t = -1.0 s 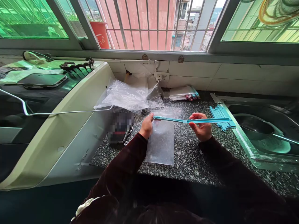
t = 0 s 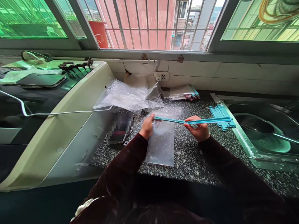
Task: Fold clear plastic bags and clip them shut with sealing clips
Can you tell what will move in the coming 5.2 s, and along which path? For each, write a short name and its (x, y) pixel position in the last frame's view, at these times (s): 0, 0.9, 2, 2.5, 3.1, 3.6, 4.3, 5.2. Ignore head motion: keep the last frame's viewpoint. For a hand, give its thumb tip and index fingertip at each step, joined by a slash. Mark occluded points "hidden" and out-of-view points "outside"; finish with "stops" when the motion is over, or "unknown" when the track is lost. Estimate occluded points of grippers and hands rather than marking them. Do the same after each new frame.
blue sealing clip: (191, 122) (197, 117) (190, 123) (186, 123) (185, 123) (184, 123) (176, 122) (171, 120)
folded clear plastic bag: (161, 138) (172, 138) (167, 140) (166, 139) (166, 140) (165, 140) stops
left hand: (155, 111)/(158, 116) (168, 123)/(169, 122) (165, 120)/(161, 122) (163, 120)/(160, 122) (164, 121)/(161, 122) (165, 121)/(162, 123) (166, 121)/(163, 124) (167, 122)/(165, 124)
right hand: (184, 124)/(185, 123) (189, 118)/(190, 118) (183, 124)/(184, 124) (182, 126)/(183, 123) (184, 125)/(185, 123) (184, 125)/(184, 123) (183, 125)/(183, 123) (182, 126)/(179, 123)

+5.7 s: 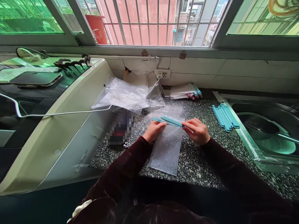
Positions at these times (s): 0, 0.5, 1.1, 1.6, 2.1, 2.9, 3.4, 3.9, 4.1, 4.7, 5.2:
blue sealing clip: (170, 121) (169, 122) (169, 122) (169, 121) (170, 123) (172, 132) (173, 132) (174, 132) (173, 131) (172, 119) (170, 116)
folded clear plastic bag: (167, 144) (168, 144) (169, 144) (170, 143) (167, 143) (165, 160) (167, 159) (168, 158) (168, 158) (170, 139) (170, 136)
left hand: (168, 123)/(164, 127) (169, 124)/(163, 130) (170, 126)/(167, 128) (169, 123)/(163, 128) (166, 119)/(162, 124) (176, 133)/(172, 134) (174, 130)/(169, 131) (175, 130)/(168, 133) (174, 129)/(168, 132) (162, 116)/(160, 121) (159, 114)/(157, 118)
right hand: (183, 127)/(180, 123) (184, 126)/(180, 123) (183, 126)/(179, 124) (184, 125)/(181, 122) (182, 128)/(180, 124) (175, 140)/(178, 140) (177, 138)/(180, 139) (177, 137)/(180, 138) (177, 136)/(180, 138) (180, 129)/(180, 128) (179, 131)/(180, 133)

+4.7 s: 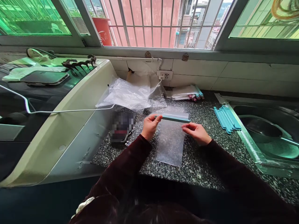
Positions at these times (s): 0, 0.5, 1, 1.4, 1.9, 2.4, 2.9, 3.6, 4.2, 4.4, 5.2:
blue sealing clip: (174, 119) (171, 116) (168, 113) (169, 113) (176, 122) (180, 117) (183, 114) (191, 102) (204, 86) (204, 89) (201, 91)
folded clear plastic bag: (171, 139) (171, 136) (169, 131) (170, 132) (171, 142) (176, 135) (177, 132) (179, 110) (191, 88) (190, 91) (188, 92)
left hand: (164, 116)/(161, 121) (161, 114)/(159, 118) (157, 112)/(156, 114) (157, 112)/(156, 115) (167, 118)/(164, 122) (175, 128)/(172, 134) (173, 128)/(170, 134) (169, 108)/(166, 109) (178, 95)/(175, 91) (179, 96)/(177, 90) (147, 91)/(148, 92)
right hand: (182, 129)/(181, 128) (180, 131)/(181, 134) (178, 136)/(180, 140) (178, 135)/(180, 137) (183, 127)/(182, 127) (189, 122)/(187, 119) (191, 120)/(190, 118) (194, 111)/(197, 114) (200, 91)/(203, 96) (199, 91)/(201, 96) (182, 95)/(183, 97)

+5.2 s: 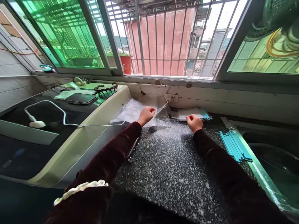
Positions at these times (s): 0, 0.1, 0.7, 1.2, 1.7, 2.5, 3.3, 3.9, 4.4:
clear zip-top plastic bag: hidden hidden (142, 116) (145, 117) (162, 143) (176, 175) (172, 163) (169, 163) (167, 161)
left hand: (154, 111)/(155, 112) (144, 111)/(146, 112) (139, 115)/(140, 112) (143, 117)/(143, 117) (169, 146)/(166, 146) (173, 147)/(173, 146) (163, 141)/(163, 143) (162, 148)/(162, 149) (182, 190)/(176, 183)
right hand: (187, 117)/(188, 118) (174, 118)/(175, 119) (153, 121)/(153, 121) (163, 120)/(163, 123) (191, 137)/(189, 138) (201, 149)/(199, 151) (200, 157)/(197, 158) (189, 174)/(187, 174) (185, 179)/(182, 177)

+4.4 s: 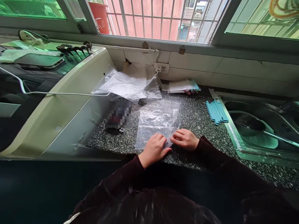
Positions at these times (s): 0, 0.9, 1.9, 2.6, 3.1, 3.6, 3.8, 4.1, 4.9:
clear zip-top plastic bag: (157, 128) (160, 127) (161, 129) (173, 145) (176, 142) (170, 137) (170, 136) (168, 137) (169, 140)
left hand: (170, 148)/(166, 144) (160, 138)/(163, 140) (161, 150)/(163, 153) (162, 113)/(161, 116) (162, 112)/(159, 116) (159, 108)/(161, 111) (162, 110)/(163, 113) (162, 110)/(163, 112) (161, 112)/(157, 114)
right hand: (173, 139)/(171, 139) (183, 132)/(182, 134) (190, 127)/(187, 129) (198, 125)/(198, 128) (202, 125)/(203, 127) (196, 119)/(196, 118) (184, 112)/(184, 110) (166, 114)/(169, 116) (169, 116)/(169, 118)

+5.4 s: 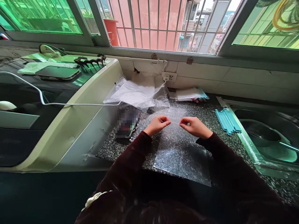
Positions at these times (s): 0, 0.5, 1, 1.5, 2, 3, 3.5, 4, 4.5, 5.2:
clear zip-top plastic bag: (182, 151) (182, 151) (180, 151) (180, 152) (178, 151) (177, 149) (176, 148) (175, 150) (173, 147) (174, 143)
left hand: (172, 122)/(168, 124) (172, 124)/(170, 125) (171, 123)/(170, 125) (171, 126)/(170, 127) (170, 125)/(169, 127) (169, 124)/(168, 126) (168, 124)/(168, 125) (169, 125)/(169, 127) (167, 123)/(167, 125) (165, 121)/(165, 123)
right hand: (180, 124)/(180, 127) (180, 125)/(180, 127) (178, 126)/(179, 128) (177, 127)/(178, 129) (179, 127)/(180, 130) (181, 126)/(182, 129) (181, 126)/(183, 129) (179, 126)/(181, 129) (183, 125)/(184, 128) (191, 121)/(192, 124)

